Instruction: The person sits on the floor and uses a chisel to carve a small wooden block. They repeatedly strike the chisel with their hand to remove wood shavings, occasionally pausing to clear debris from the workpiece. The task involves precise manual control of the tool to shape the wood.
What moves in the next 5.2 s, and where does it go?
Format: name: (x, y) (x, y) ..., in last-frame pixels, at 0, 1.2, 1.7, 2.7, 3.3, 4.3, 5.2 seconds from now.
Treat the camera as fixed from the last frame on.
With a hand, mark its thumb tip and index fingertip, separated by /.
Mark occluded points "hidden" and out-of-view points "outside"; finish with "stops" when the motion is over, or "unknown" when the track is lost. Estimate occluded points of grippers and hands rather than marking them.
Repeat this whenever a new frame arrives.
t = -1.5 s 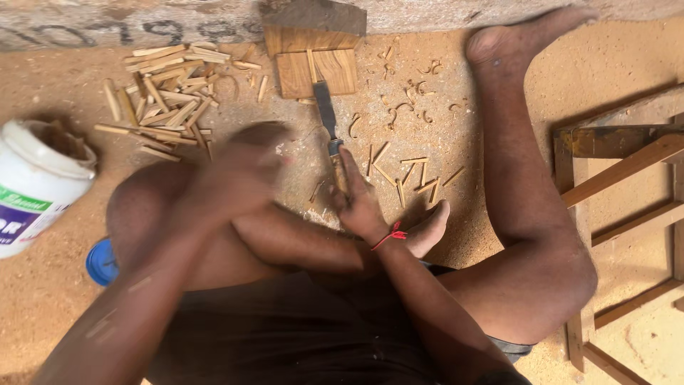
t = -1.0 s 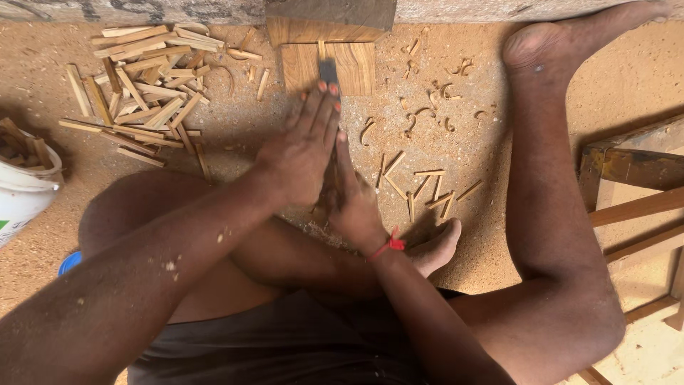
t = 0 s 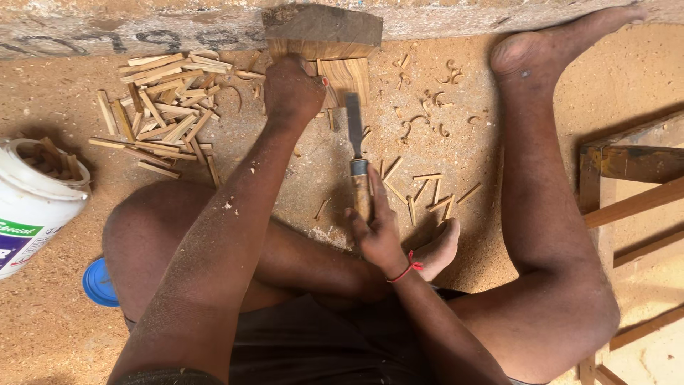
wooden-handled chisel: (359, 167) (332, 126) (423, 146) (424, 139) (450, 134) (450, 132) (416, 152)
small wooden stick: (320, 73) hidden hidden (354, 175) (354, 175) hidden hidden
small wooden stick: (214, 171) (214, 171) hidden hidden hidden hidden (242, 156)
left hand: (326, 79)/(308, 76) (319, 159)/(337, 92) (308, 86)/(324, 70) (262, 90)/(261, 78) (271, 138)/(270, 115) (263, 117)/(260, 113) (226, 148)/(228, 149)
right hand: (351, 213)/(373, 167) (333, 173)/(350, 121) (395, 189)/(444, 143) (396, 184)/(441, 139) (416, 178)/(469, 133) (416, 179)/(470, 131) (392, 201)/(436, 148)

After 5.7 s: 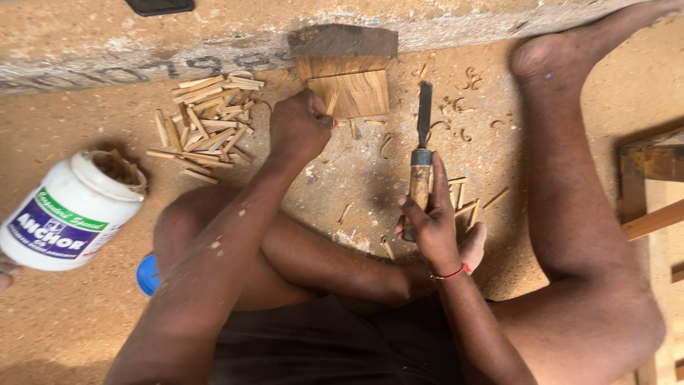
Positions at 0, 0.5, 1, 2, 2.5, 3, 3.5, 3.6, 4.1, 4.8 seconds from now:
wooden-handled chisel: (421, 158) (421, 160) (402, 168) (357, 147) (349, 139) (407, 166) (479, 166) (478, 164) (445, 167) (369, 176)
small wooden stick: (332, 103) (340, 96) (344, 91) (344, 83) (344, 83) (344, 83) (432, 69) (430, 68) (338, 96) (344, 87)
left hand: (332, 119)/(322, 116) (332, 94)/(330, 100) (349, 98)/(336, 101) (346, 183)/(356, 116) (350, 153)/(361, 95) (356, 172)/(362, 144) (428, 89)/(425, 81) (426, 89)/(421, 80) (343, 112)/(332, 106) (337, 126)/(348, 118)
right hand: (401, 203)/(437, 154) (402, 204)/(437, 157) (388, 213)/(418, 164) (353, 190)/(371, 138) (345, 177)/(365, 123) (385, 209)/(422, 164) (447, 202)/(498, 166) (447, 199)/(497, 165) (419, 207)/(462, 165) (364, 218)/(383, 170)

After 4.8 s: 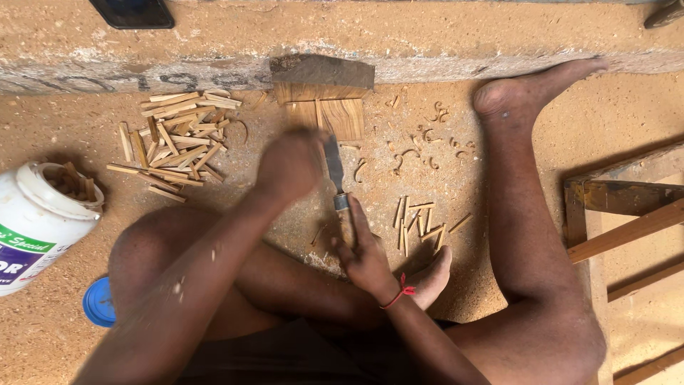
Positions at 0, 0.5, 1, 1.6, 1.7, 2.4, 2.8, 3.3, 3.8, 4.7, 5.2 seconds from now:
wooden-handled chisel: (341, 201) (332, 191) (357, 166) (336, 193) (335, 191) (341, 197) (336, 172) (375, 181) (349, 200) (332, 179) (373, 169)
left hand: (311, 151)/(322, 144) (315, 217)/(332, 159) (337, 197)/(347, 146) (324, 217)/(336, 164) (321, 220)/(334, 163) (328, 213)/(342, 168) (320, 199)/(335, 141) (328, 132)/(313, 118) (323, 123)/(310, 124) (314, 210)/(331, 147) (319, 180)/(326, 158)
right hand: (335, 241)/(355, 195) (329, 229)/(346, 184) (342, 206)/(372, 160) (334, 234)/(350, 188) (331, 233)/(348, 185) (340, 236)/(358, 192) (333, 214)/(351, 166) (358, 222)/(390, 177) (341, 239)/(362, 191) (326, 217)/(351, 174) (353, 204)/(389, 159)

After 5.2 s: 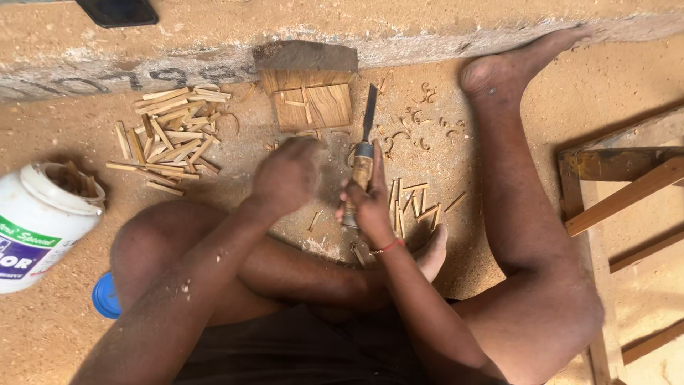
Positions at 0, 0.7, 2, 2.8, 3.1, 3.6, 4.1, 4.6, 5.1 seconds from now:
wooden-handled chisel: (363, 151) (386, 162) (397, 173) (384, 179) (375, 181) (366, 179) (339, 184) (327, 184) (322, 171)
small wooden stick: (306, 105) (316, 142) (364, 205) stops
left hand: (311, 166)/(317, 143) (314, 141)/(315, 145) (204, 166)/(206, 164) (294, 121)/(293, 111) (303, 127)/(294, 123) (314, 121)/(301, 123) (316, 114)/(303, 116) (307, 172)/(319, 147) (309, 204)/(322, 141)
right hand: (346, 186)/(379, 140) (367, 200)/(400, 156) (379, 212)/(412, 163) (367, 216)/(396, 167) (360, 218)/(387, 169) (359, 228)/(380, 176) (339, 229)/(352, 180) (329, 224)/(339, 177) (309, 219)/(336, 167)

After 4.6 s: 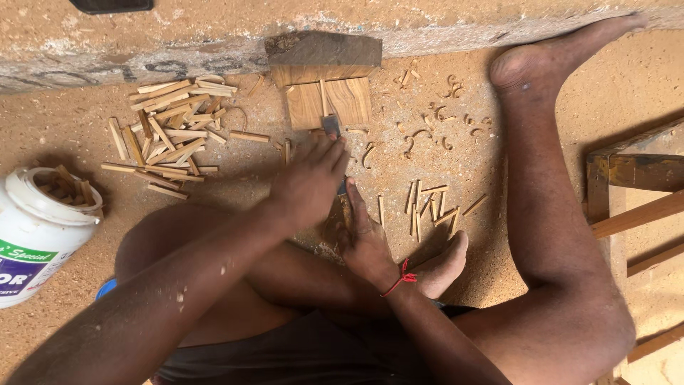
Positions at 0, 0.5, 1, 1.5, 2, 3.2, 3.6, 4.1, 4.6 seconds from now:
wooden-handled chisel: (341, 185) (336, 171) (373, 146) (382, 157) (343, 183) (382, 155) (429, 163) (459, 163) (472, 163)
left hand: (320, 172)/(333, 144) (321, 206)/(336, 139) (317, 140)/(323, 122) (325, 106)/(314, 102) (315, 105)/(315, 100) (298, 130)/(312, 106) (310, 128)/(324, 118) (336, 168)/(318, 156) (359, 190)/(357, 189)
right hand: (342, 227)/(354, 179) (320, 220)/(350, 167) (353, 190)/(391, 141) (364, 203)/(399, 153) (340, 225)/(357, 173) (361, 196)/(401, 144) (402, 203)/(451, 152) (426, 202)/(479, 156) (437, 202)/(493, 158)

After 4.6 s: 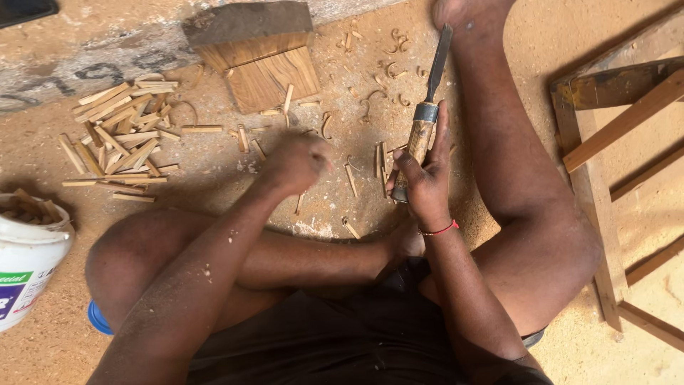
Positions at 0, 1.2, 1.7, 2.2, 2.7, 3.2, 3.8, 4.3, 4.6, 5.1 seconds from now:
wooden-handled chisel: (425, 112) (414, 111) (430, 107) (436, 109) (443, 108) (445, 106) (428, 108) (418, 112) (406, 116) (401, 114)
small wooden stick: hidden hidden hidden hidden hidden hidden (305, 124) (253, 70) hidden hidden
small wooden stick: (289, 97) (289, 97) (340, 115) (372, 103) (372, 103) hidden hidden hidden hidden hidden
left hand: (327, 164)/(325, 164) (297, 137)/(261, 106) (332, 137)/(329, 113) (335, 106)/(334, 81) (355, 96)/(362, 86) (351, 101)/(349, 83) (305, 121)/(303, 100) (266, 91)/(259, 80) (263, 92)/(260, 81) (270, 89)/(264, 96)
right hand: (398, 158)/(445, 103) (390, 158)/(433, 102) (403, 152)/(448, 101) (408, 151)/(455, 101) (413, 149)/(462, 100) (417, 148)/(465, 103) (402, 155)/(448, 99) (394, 160)/(436, 105) (386, 167)/(423, 107) (382, 165)/(420, 108)

